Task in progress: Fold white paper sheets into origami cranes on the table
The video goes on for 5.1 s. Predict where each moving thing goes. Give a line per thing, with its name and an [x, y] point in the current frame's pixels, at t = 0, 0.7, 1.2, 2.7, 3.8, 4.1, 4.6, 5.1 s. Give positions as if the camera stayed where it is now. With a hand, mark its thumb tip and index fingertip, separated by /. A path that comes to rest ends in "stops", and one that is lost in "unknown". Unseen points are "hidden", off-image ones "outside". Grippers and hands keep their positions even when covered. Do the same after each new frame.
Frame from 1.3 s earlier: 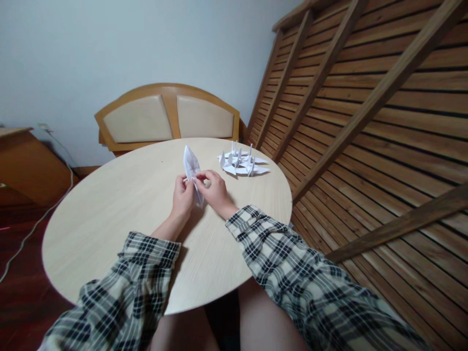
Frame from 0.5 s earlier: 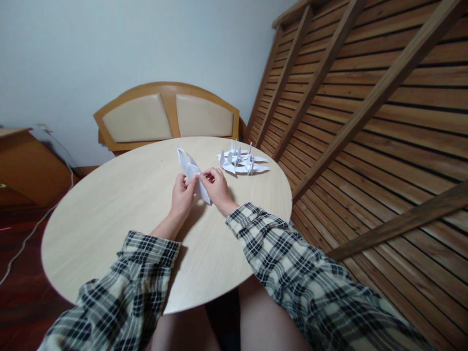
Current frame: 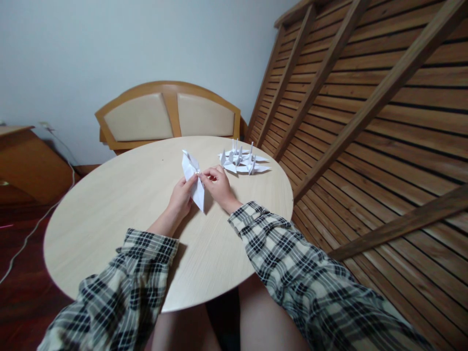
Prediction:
partly folded white paper crane: [194, 180] [204, 192] [204, 192] [203, 192] [197, 183] [199, 184] [205, 181] [201, 181]
left hand: [199, 174]/[199, 176] [209, 188]/[212, 191] [210, 191]/[211, 195] [211, 191]/[210, 194] [196, 178]/[198, 183] [198, 181]/[201, 183] [199, 178]/[205, 183] [200, 178]/[199, 183]
right hand: [199, 174]/[202, 177] [211, 167]/[211, 167] [217, 162]/[218, 165] [211, 164]/[208, 180] [205, 183]/[199, 183] [205, 180]/[203, 180] [204, 175]/[208, 177] [203, 176]/[206, 172]

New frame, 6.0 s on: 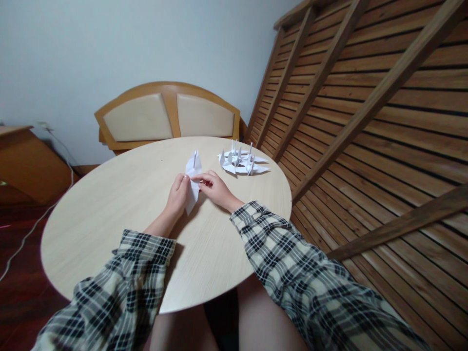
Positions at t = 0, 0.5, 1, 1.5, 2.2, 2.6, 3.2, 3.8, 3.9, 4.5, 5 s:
partly folded white paper crane: [193, 180] [195, 183] [196, 171] [195, 171] [194, 173] [193, 174] [197, 174] [201, 171] [201, 172] [199, 173] [196, 179]
left hand: [190, 177]/[191, 182] [194, 180]/[197, 181] [198, 180]/[201, 178] [196, 177]/[192, 183] [190, 173]/[195, 177] [189, 173]/[193, 179] [196, 179]/[190, 177] [198, 179]/[199, 182] [199, 180]/[199, 182] [199, 182]/[192, 179] [192, 176]/[193, 188]
right hand: [199, 185]/[190, 180] [201, 186]/[196, 185] [202, 177]/[205, 178] [199, 181]/[205, 178] [197, 180]/[201, 182] [198, 180]/[196, 181] [199, 180]/[201, 183] [202, 177]/[205, 179] [202, 177]/[205, 179] [202, 179]/[208, 174] [197, 185]/[198, 181]

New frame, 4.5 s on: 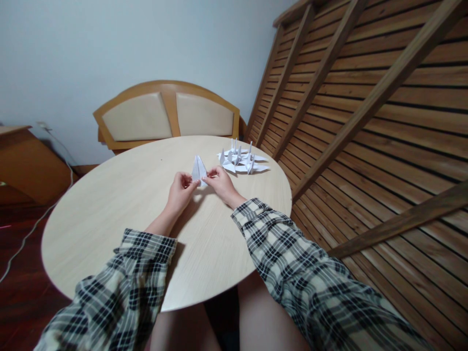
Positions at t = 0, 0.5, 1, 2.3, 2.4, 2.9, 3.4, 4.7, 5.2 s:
partly folded white paper crane: [199, 173] [196, 178] [204, 183] [202, 175] [201, 174] [200, 176] stops
left hand: [199, 181]/[192, 178] [192, 175]/[193, 187] [201, 180]/[200, 190] stops
right hand: [202, 178]/[208, 174] [197, 184]/[198, 181] [200, 174]/[202, 180] [216, 162]/[213, 165] [213, 167]/[214, 164] [207, 179]/[208, 171] [205, 183]/[205, 176] [200, 189]/[197, 185] [202, 187]/[199, 187]

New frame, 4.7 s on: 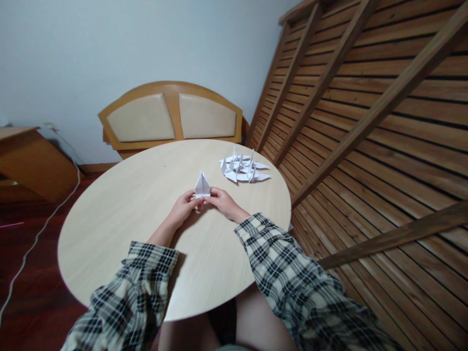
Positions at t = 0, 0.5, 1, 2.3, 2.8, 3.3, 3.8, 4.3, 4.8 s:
left hand: [206, 198]/[204, 198] [202, 197]/[204, 197] [201, 199]/[204, 196] [203, 194]/[203, 196] [205, 195]/[202, 194] [197, 190]/[202, 193] [199, 190]/[201, 200] [201, 191]/[204, 199] [207, 196]/[208, 194]
right hand: [202, 199]/[200, 195] [204, 197]/[201, 196] [210, 199]/[203, 198] [208, 193]/[213, 188] [206, 194]/[207, 181] [206, 190]/[202, 189] [208, 190]/[212, 186] [208, 191]/[209, 179] [211, 191]/[207, 187]

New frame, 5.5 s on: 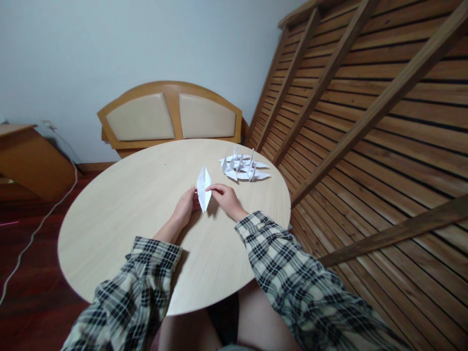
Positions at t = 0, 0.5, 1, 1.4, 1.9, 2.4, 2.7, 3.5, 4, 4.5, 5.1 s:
partly folded white paper crane: [204, 188] [203, 190] [205, 190] [206, 190] [206, 190] [209, 191] [215, 201] [216, 210] stops
left hand: [198, 187]/[203, 192] [204, 190]/[203, 197] [204, 191]/[203, 194] [206, 191]/[202, 195] [206, 190]/[202, 195] [206, 192]/[203, 198] [212, 198]/[209, 204] [205, 192]/[205, 193] [202, 194]/[202, 194] stops
right hand: [212, 191]/[206, 191] [211, 189]/[208, 185] [209, 187]/[213, 194] [210, 187]/[212, 194] [209, 186]/[213, 196] [209, 187]/[211, 193] [213, 182]/[214, 188] [202, 192]/[200, 198] [202, 195]/[202, 199] [202, 193]/[205, 198] [203, 189]/[204, 197]

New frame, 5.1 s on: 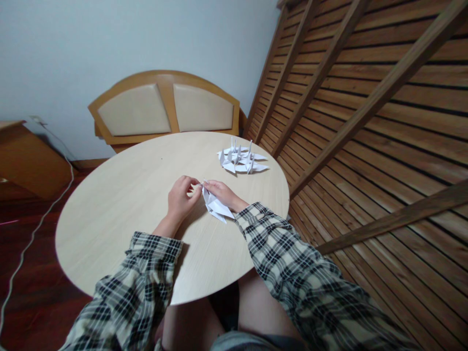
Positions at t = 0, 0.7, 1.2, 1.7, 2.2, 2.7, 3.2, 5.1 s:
left hand: [201, 188]/[199, 187] [201, 186]/[198, 188] [201, 185]/[200, 187] [202, 185]/[200, 186] [201, 184]/[201, 185] [197, 182]/[199, 185] [199, 183]/[200, 190] [208, 189]/[205, 197]
right hand: [201, 182]/[202, 190] [202, 183]/[203, 191] [202, 182]/[204, 188] [203, 181]/[205, 187] [202, 180]/[207, 188] [204, 181]/[205, 186] [202, 183]/[200, 184] [210, 176]/[213, 183]

